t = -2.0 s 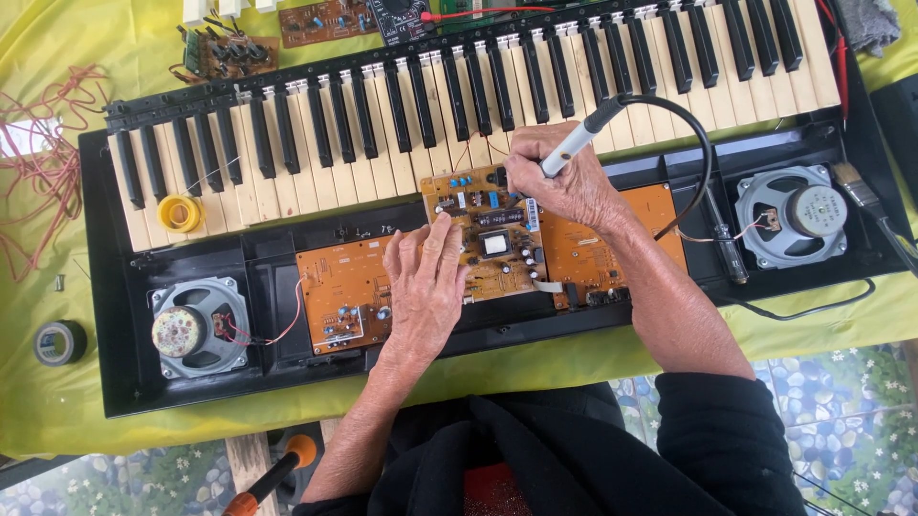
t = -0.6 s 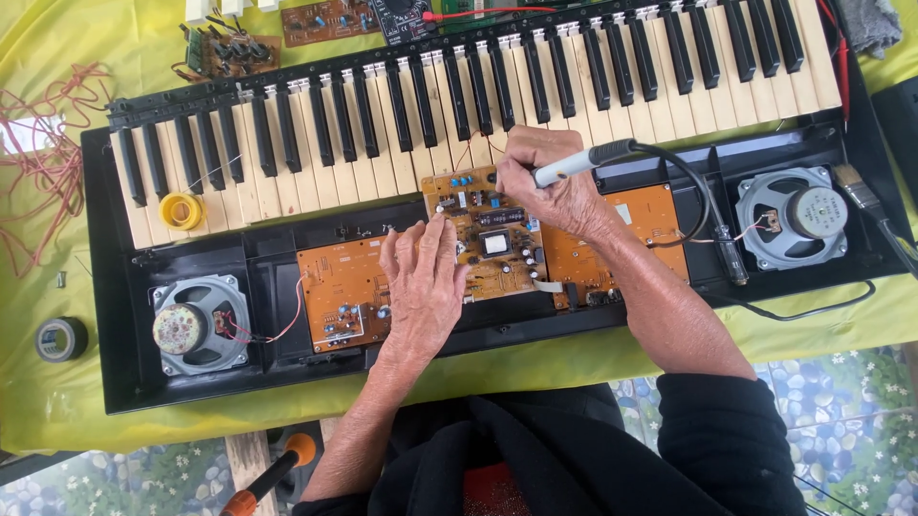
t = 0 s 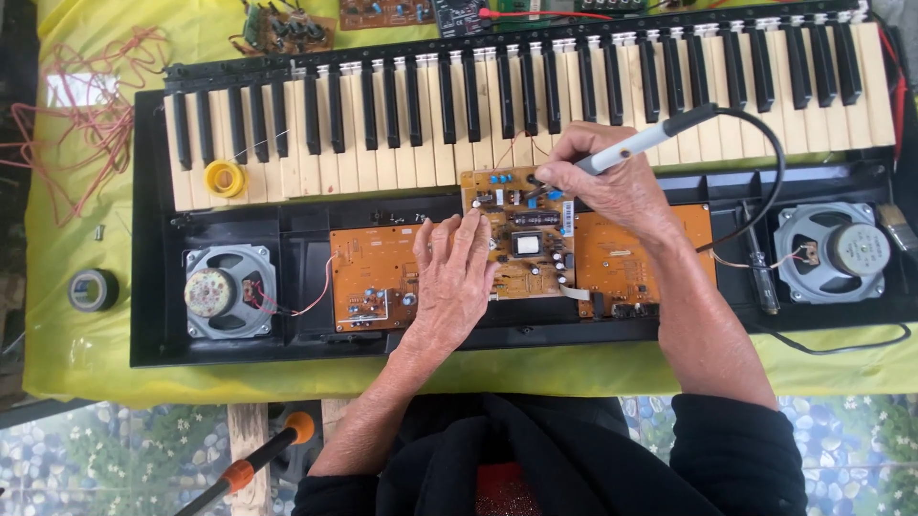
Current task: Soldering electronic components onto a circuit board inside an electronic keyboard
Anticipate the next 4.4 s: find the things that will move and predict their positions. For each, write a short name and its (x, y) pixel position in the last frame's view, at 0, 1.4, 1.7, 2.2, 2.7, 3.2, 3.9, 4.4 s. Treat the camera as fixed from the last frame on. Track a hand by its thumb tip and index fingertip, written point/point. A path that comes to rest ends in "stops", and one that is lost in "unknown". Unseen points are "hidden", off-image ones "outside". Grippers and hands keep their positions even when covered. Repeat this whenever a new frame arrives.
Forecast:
grey soldering iron: (620, 152) (641, 105) (640, 105) (641, 106) (635, 116) (634, 106) (635, 96) (635, 109)
left hand: (495, 261)/(484, 222) (495, 261)/(482, 221) (496, 261)/(483, 222) (457, 304)/(449, 280) (280, 411)/(239, 399) (268, 371)/(227, 361) (283, 343)/(246, 338) (249, 348)/(206, 357)
right hand: (535, 171)/(553, 182) (580, 138)/(586, 145) (582, 135)/(588, 144) (586, 131)/(586, 137) (587, 123)/(598, 129) (581, 119)/(590, 126) (580, 117)/(584, 125) (590, 119)/(600, 121)

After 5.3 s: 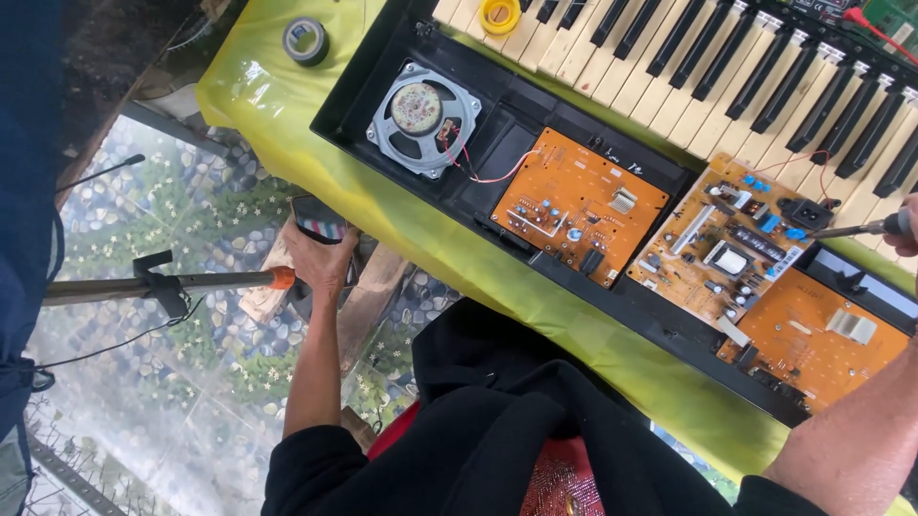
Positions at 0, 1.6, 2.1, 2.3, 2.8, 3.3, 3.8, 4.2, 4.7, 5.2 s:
grey soldering iron: (898, 225) hidden hidden hidden (891, 225) outside outside stops
smartphone: (318, 222) (343, 236) (344, 235) (344, 234) (330, 237) hidden hidden hidden hidden hidden
left hand: (357, 227)/(298, 218) (375, 245)/(322, 228) (374, 249)/(321, 226) (374, 248)/(320, 224) (362, 225)/(311, 199) (405, 172)/(375, 142) (415, 168)/(389, 138) (397, 166)/(372, 137) (387, 169)/(362, 141) (377, 180)/(352, 152)

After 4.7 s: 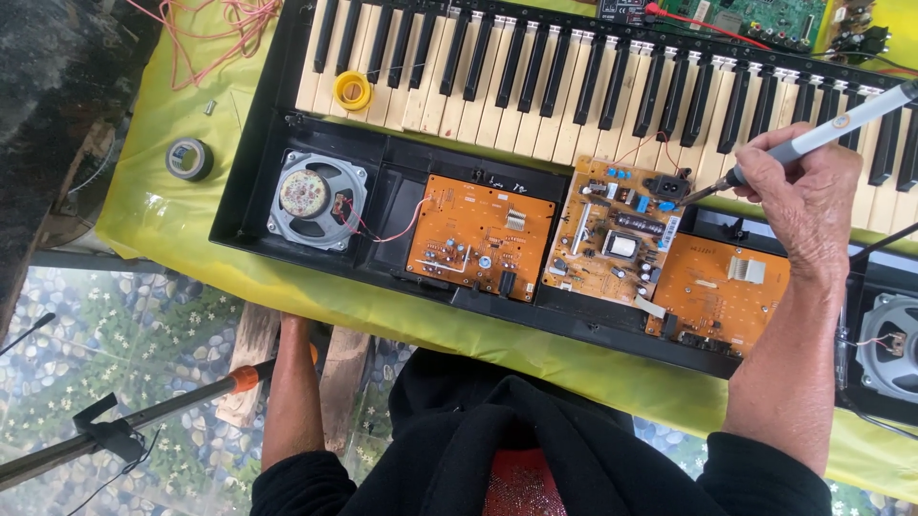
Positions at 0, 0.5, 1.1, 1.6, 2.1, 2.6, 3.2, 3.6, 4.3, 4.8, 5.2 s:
grey soldering iron: (810, 139) (807, 141) (807, 142) (810, 145) (812, 154) (820, 153) (840, 154) (813, 159) (822, 157) (831, 151) (829, 150)
left hand: (313, 249)/(280, 231) (307, 262)/(273, 244) (290, 285)/(256, 269) (306, 287)/(272, 265) (275, 321)/(267, 303) (369, 272)/(348, 243) (638, 272)/(643, 179) (622, 272)/(640, 176) (623, 264)/(642, 170) stops
right hand: (741, 143)/(744, 150) (740, 145)/(741, 152) (741, 143)/(742, 152) (747, 153)/(745, 157) (743, 159)/(741, 168) (757, 161)/(755, 166) (768, 157)/(765, 169) (740, 171)/(743, 173) (737, 170)/(741, 167) stops

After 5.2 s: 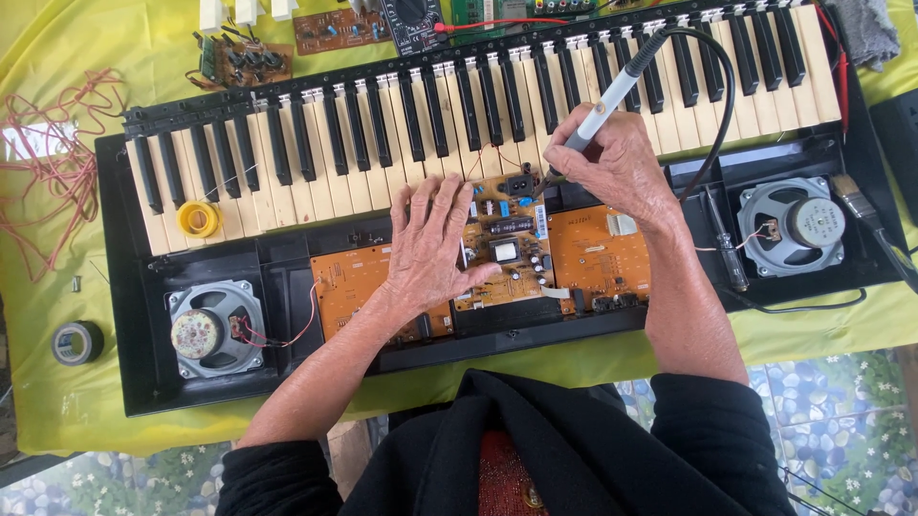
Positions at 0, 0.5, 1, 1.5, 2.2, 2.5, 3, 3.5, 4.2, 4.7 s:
grey soldering iron: (602, 110) (598, 115) (601, 109) (603, 97) (658, 91) (636, 114) (604, 139) (596, 140) (562, 170) (566, 193)
left hand: (500, 265)/(469, 185) (504, 272)/(471, 185) (505, 272)/(473, 185) (505, 268)/(469, 185) (496, 246)/(472, 178) (491, 243)/(468, 181) (484, 267)/(459, 200) (473, 283)/(460, 201) stops
right hand: (544, 151)/(547, 144) (553, 138)/(557, 151) (552, 141)/(555, 152) (553, 127)/(562, 140) (596, 98)/(596, 114) (572, 116)/(580, 123) (552, 135)/(559, 144) (548, 137)/(555, 145) (526, 163)/(536, 169) (514, 164)/(540, 174)

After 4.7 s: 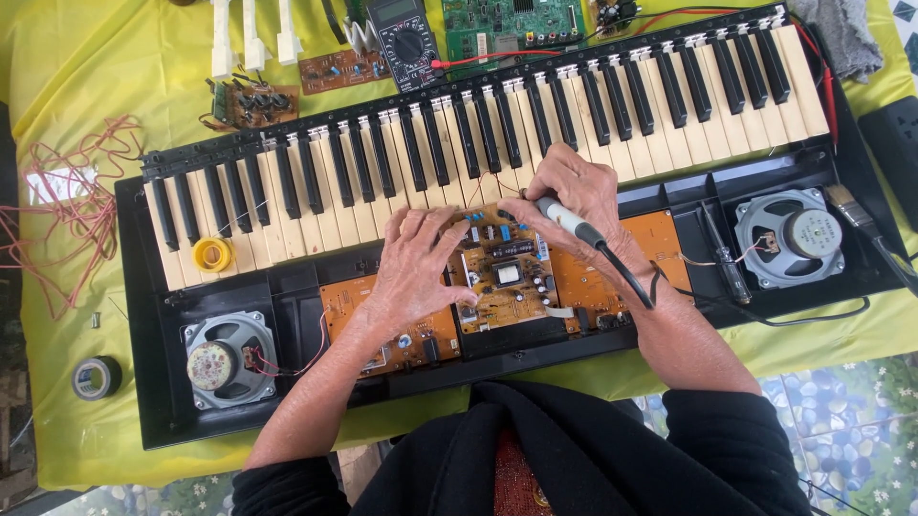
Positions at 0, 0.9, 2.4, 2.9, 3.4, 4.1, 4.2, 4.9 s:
grey soldering iron: (562, 216) (566, 195) (565, 185) (562, 185) (564, 187) (592, 182) (597, 174) (592, 172)
right hand: (511, 191)/(537, 199) (528, 210)/(530, 185) (525, 205)/(529, 185) (526, 202)/(528, 183) (528, 198)/(534, 183) (545, 185)/(552, 181) stops

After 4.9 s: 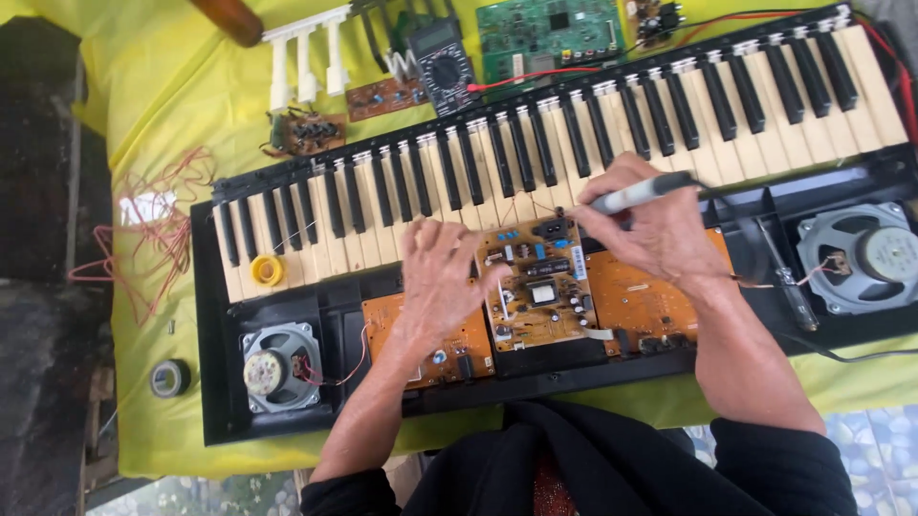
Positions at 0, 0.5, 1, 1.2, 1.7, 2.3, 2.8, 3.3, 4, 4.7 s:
grey soldering iron: (625, 198) (698, 170) (696, 169) (666, 188) (688, 269) (660, 269) (638, 274) stops
yellow solder wire spool: (267, 269) (267, 270) (272, 286) (417, 300) (488, 286) (482, 286) (482, 284) (477, 281) (485, 282) (489, 281)
left hand: (499, 263)/(478, 238) (283, 284)/(255, 252) (296, 282)/(266, 264) (429, 308)/(419, 277) (501, 299)/(496, 267) (494, 296)/(483, 282) (495, 292)/(484, 277) (491, 288)/(480, 273) (497, 290)/(487, 275) (500, 288)/(493, 273)
right hand: (574, 206)/(585, 205) (610, 181)/(616, 180) (610, 188)/(611, 182) (586, 221)/(582, 208) (604, 266)/(613, 247) (598, 261)/(606, 250) (586, 265)/(592, 252) stops

